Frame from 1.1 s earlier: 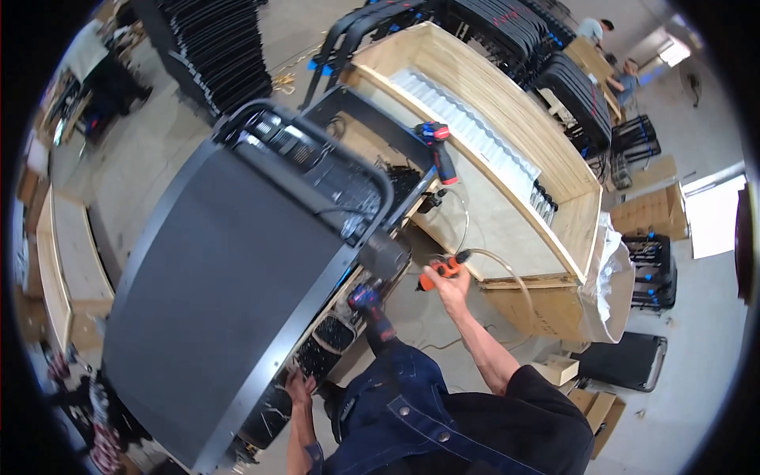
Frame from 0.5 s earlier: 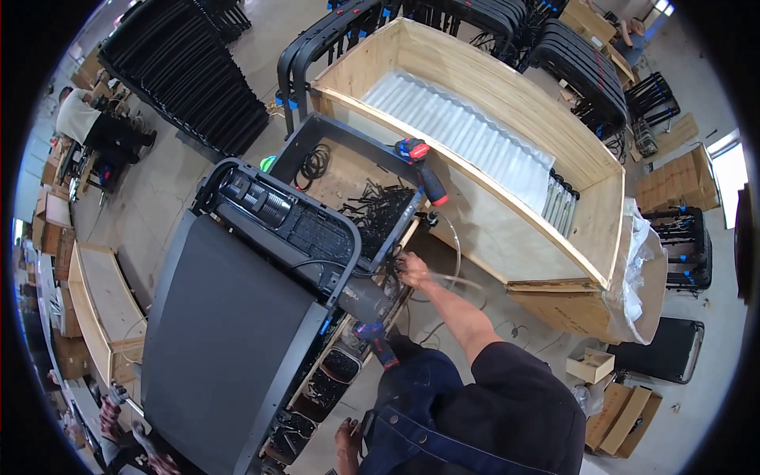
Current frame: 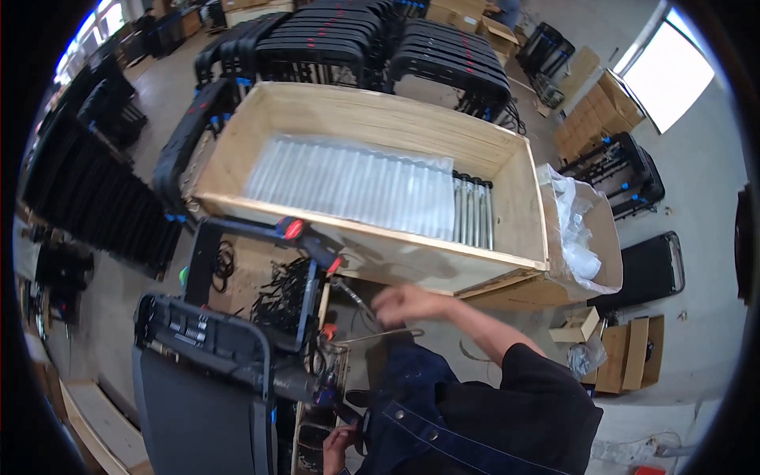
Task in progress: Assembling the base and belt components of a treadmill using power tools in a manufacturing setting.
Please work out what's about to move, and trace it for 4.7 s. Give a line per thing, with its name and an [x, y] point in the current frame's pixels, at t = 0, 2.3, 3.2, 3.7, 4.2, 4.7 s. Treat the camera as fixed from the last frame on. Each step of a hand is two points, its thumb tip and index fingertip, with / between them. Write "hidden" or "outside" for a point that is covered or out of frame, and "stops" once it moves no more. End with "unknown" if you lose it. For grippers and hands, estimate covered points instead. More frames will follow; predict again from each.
white foam packing sheet: [354, 184] [565, 229] [569, 261] [573, 231] hidden hidden
silver roller with black pulley: [489, 216] [489, 216] [489, 216] [489, 216] [478, 240] [464, 203]
left hand: [342, 428]/[351, 427] [524, 225]/[520, 219] [495, 265]/[492, 267] [496, 261]/[494, 264] [504, 257]/[499, 258] [475, 240]/[471, 219]
right hand: [386, 316]/[378, 305] [590, 251]/[594, 247] [540, 269]/[535, 263] [501, 235]/[500, 235] [475, 276]/[477, 275] [497, 234]/[490, 232]

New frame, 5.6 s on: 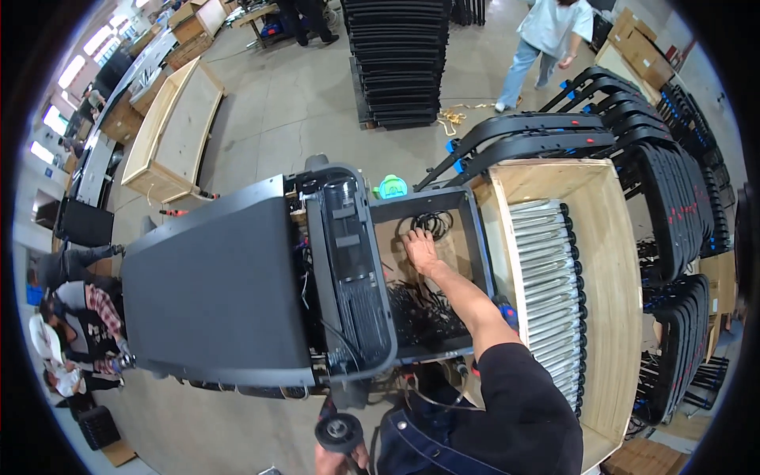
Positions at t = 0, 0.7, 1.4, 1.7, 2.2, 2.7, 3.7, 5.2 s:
silver roller with black pulley: [340, 439] [406, 377] [381, 398] [293, 368] [273, 168] [233, 196] hidden hidden
black rubber drive belt loop: [418, 229] [406, 341] [368, 409] [340, 317] [339, 127] [251, 173] [307, 166] [306, 173]
left hand: [337, 447]/[351, 433] [398, 388]/[395, 363] [364, 418]/[357, 387] [353, 325]/[335, 306] [265, 206]/[257, 200] [241, 268]/[227, 263] [342, 379]/[337, 376] [335, 376]/[325, 375]
right hand: [411, 248]/[408, 240] [424, 333]/[415, 333] [387, 414]/[396, 396] [346, 334]/[342, 288] [324, 128]/[345, 140] [244, 183]/[263, 180] [315, 165]/[333, 172] [430, 277]/[429, 272]

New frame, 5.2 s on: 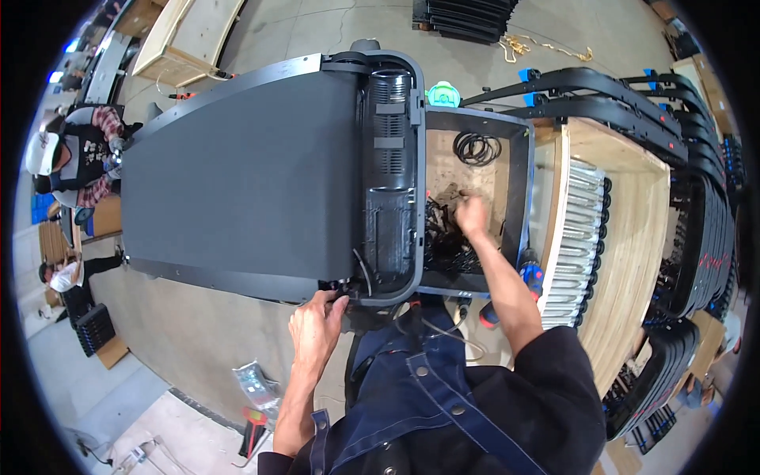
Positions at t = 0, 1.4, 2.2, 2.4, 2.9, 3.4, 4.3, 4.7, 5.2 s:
blue and red cordless drill with long bit: [526, 283] [526, 283] [506, 345] [474, 339] [472, 323] [476, 312] [494, 298] [527, 273] [524, 273]
left hand: [340, 301]/[329, 297] [343, 283]/[346, 275] [338, 288]/[339, 280] [338, 287]/[339, 279] [337, 286]/[338, 278] [332, 290]/[347, 274] [240, 252]/[228, 236] [244, 250]/[232, 234] [266, 265]/[251, 244]
right hand: [460, 204]/[460, 198] [374, 301]/[376, 290] [481, 348]/[502, 328] [451, 354]/[462, 329] [450, 341]/[457, 324] [457, 331]/[461, 316] [473, 315]/[480, 296] [514, 276]/[534, 269] [492, 301]/[518, 296]

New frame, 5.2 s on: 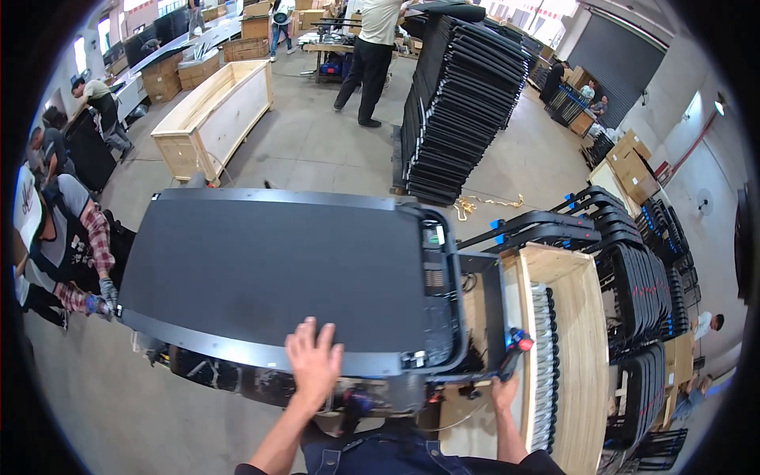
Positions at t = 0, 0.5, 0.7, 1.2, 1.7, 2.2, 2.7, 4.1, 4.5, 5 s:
black treadmill deck: [285, 279] [285, 279] [285, 279] [277, 268] [295, 341] [326, 334] [308, 323] [325, 323] [331, 324] [336, 267]
left hand: [339, 348]/[329, 327] [238, 346]/[229, 319] [231, 347]/[218, 316] [219, 344]/[225, 325] [213, 435]/[219, 426] [205, 421]/[213, 405] [161, 395]/[177, 383] [219, 402]/[227, 384] [207, 400]/[215, 373] [157, 327]/[169, 279]
right hand: [495, 378]/[512, 369] [328, 371]/[327, 368] [333, 351]/[322, 351] [330, 348]/[321, 349] [394, 440]/[382, 423] [344, 440]/[341, 414] [318, 439]/[300, 415] [472, 384]/[479, 377] [466, 377]/[467, 376] [342, 426]/[338, 408]

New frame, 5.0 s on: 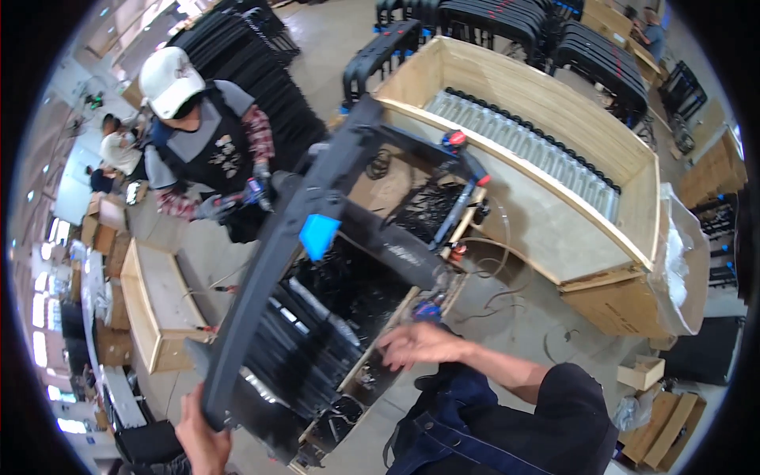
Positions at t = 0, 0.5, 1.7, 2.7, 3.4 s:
black treadmill deck: [279, 267] [281, 386] [320, 248] [307, 281] [307, 281]
blue and red cordless drill with short bit: [427, 312] [427, 312] [427, 312] [436, 314] [465, 337]
left hand: [233, 420]/[206, 388] [265, 461]/[241, 428] [237, 268]/[234, 267] [272, 381]/[259, 372] [392, 308]/[388, 311]
right hand: [396, 346]/[385, 338] [288, 408]/[277, 387] [384, 285]/[370, 286] [436, 330]/[453, 306] [481, 334]/[466, 319]

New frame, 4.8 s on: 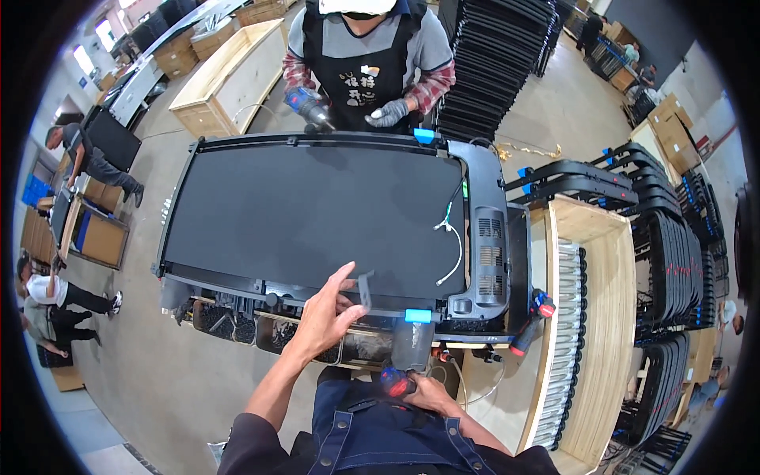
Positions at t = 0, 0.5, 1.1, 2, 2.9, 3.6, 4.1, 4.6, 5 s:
blue and red cordless drill with short bit: [398, 384] [406, 388] [411, 369] [402, 372] [422, 349] [451, 360] [456, 355] [434, 314] [430, 309]
small black bracket: [363, 293] [360, 225] [360, 225] [360, 225] [360, 225] [363, 294] [379, 293] [394, 291] [396, 293]
small black bracket: [366, 283] [381, 191] [381, 191] hidden hidden hidden hidden hidden hidden
left hand: [357, 308]/[354, 278] [336, 352]/[334, 345] [344, 349]/[345, 345] [329, 343]/[332, 333] [346, 247]/[350, 234] [369, 296]/[360, 293] [385, 292]/[381, 289] [389, 292]/[389, 285] [392, 293]/[389, 286]
right hand: [404, 398]/[409, 377] [409, 405]/[409, 383] [394, 382]/[388, 367] [391, 394]/[388, 365] [402, 366]/[405, 348] [430, 374]/[435, 356] [437, 373]/[439, 356] [442, 340]/[447, 327] [438, 331]/[444, 318]

